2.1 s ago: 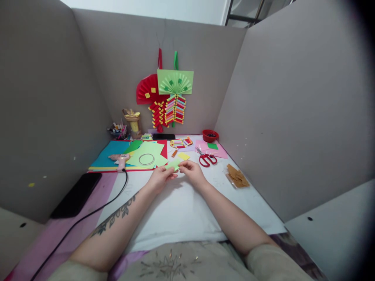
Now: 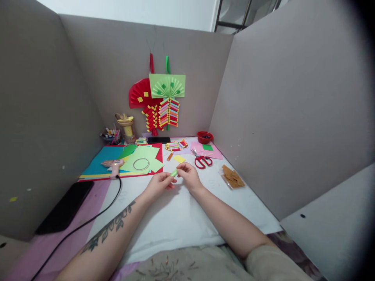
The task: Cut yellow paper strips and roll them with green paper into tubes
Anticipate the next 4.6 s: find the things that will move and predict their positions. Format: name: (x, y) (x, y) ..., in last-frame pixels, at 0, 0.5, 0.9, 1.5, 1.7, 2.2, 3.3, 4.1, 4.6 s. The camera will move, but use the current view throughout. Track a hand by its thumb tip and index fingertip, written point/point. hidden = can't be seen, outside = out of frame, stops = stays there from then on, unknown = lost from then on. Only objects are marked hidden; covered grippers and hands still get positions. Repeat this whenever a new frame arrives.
left hand: (175, 177)/(176, 178) (173, 176)/(174, 178) (170, 174)/(170, 173) (170, 172)/(168, 172) (173, 175)/(171, 175) (172, 174)/(172, 173) (174, 178)/(174, 181) (170, 176)/(171, 175) (175, 180)/(176, 183)
right hand: (177, 170)/(178, 168) (176, 171)/(175, 168) (173, 175)/(173, 171) (169, 189)/(167, 169) (171, 187)/(167, 167) (171, 186)/(166, 167) (174, 174)/(176, 174) (177, 173)/(177, 171) (173, 177)/(173, 174)

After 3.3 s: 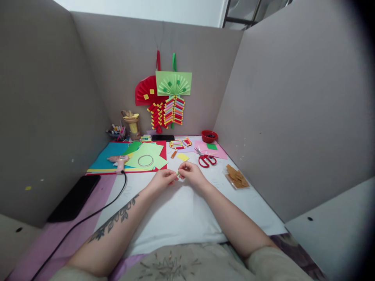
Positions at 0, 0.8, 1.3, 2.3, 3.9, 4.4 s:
pink hot glue gun: (120, 161) (120, 161) (120, 161) (120, 161) (120, 161) (144, 161)
right hand: (178, 171)/(180, 171) (181, 170)/(181, 168) (177, 174)/(177, 172) (176, 183)/(175, 159) (155, 165)/(151, 162) unknown

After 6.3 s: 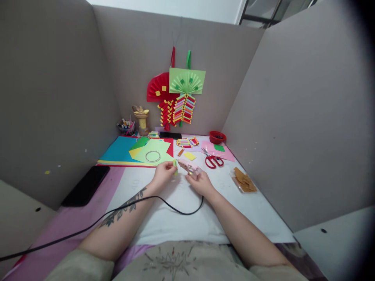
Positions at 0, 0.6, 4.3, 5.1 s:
pink hot glue gun: (191, 170) (191, 170) (123, 153) (123, 153)

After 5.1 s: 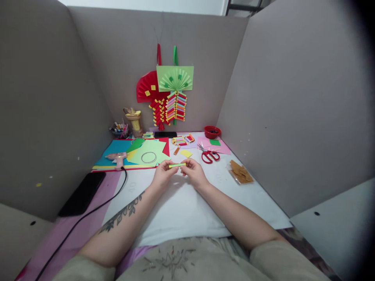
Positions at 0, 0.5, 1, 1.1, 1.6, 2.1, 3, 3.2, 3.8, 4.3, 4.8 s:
left hand: (178, 168)/(174, 165) (178, 168)/(176, 165) (177, 168)/(173, 165) (177, 167)/(172, 165) (179, 169)/(176, 166) (176, 166)/(173, 164) (177, 168)/(174, 167) (179, 170)/(177, 168) (178, 168)/(175, 162) (178, 169)/(175, 157) (179, 170)/(178, 163)

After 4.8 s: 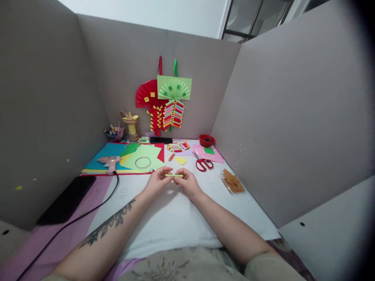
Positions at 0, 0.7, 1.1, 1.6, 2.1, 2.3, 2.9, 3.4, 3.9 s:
left hand: (174, 176)/(173, 169) (171, 175)/(168, 166) (169, 174)/(165, 163) (171, 179)/(169, 165) (172, 183)/(172, 169) (172, 183)/(172, 169) (172, 182)/(171, 169) (171, 181)/(170, 168) (172, 179)/(171, 172)
right hand: (174, 178)/(176, 175) (174, 176)/(176, 174) (177, 174)/(176, 174) (174, 181)/(172, 183) (173, 186)/(171, 187) (173, 186)/(171, 187) (173, 187)/(171, 186) (174, 188)/(171, 185) (173, 185)/(171, 183)

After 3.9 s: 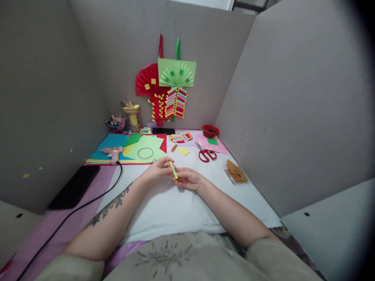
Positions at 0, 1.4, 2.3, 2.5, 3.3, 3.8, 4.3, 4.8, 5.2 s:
light green paper piece with yellow trim: (173, 170) (175, 170) (176, 171) (176, 172) (176, 173) (178, 178) (177, 176) stops
left hand: (174, 170)/(173, 163) (177, 167)/(176, 158) (179, 169)/(174, 154) (179, 169)/(175, 155) (179, 172)/(174, 156) (181, 179)/(179, 159) (181, 177)/(174, 156) (180, 172)/(170, 152) (180, 174)/(172, 153)
right hand: (175, 175)/(173, 174) (175, 166)/(180, 170) (177, 164)/(177, 166) (177, 164)/(176, 166) (175, 169)/(177, 168) (181, 161)/(181, 164) (183, 161)/(185, 164) (185, 164)/(183, 163) (180, 169)/(179, 166)

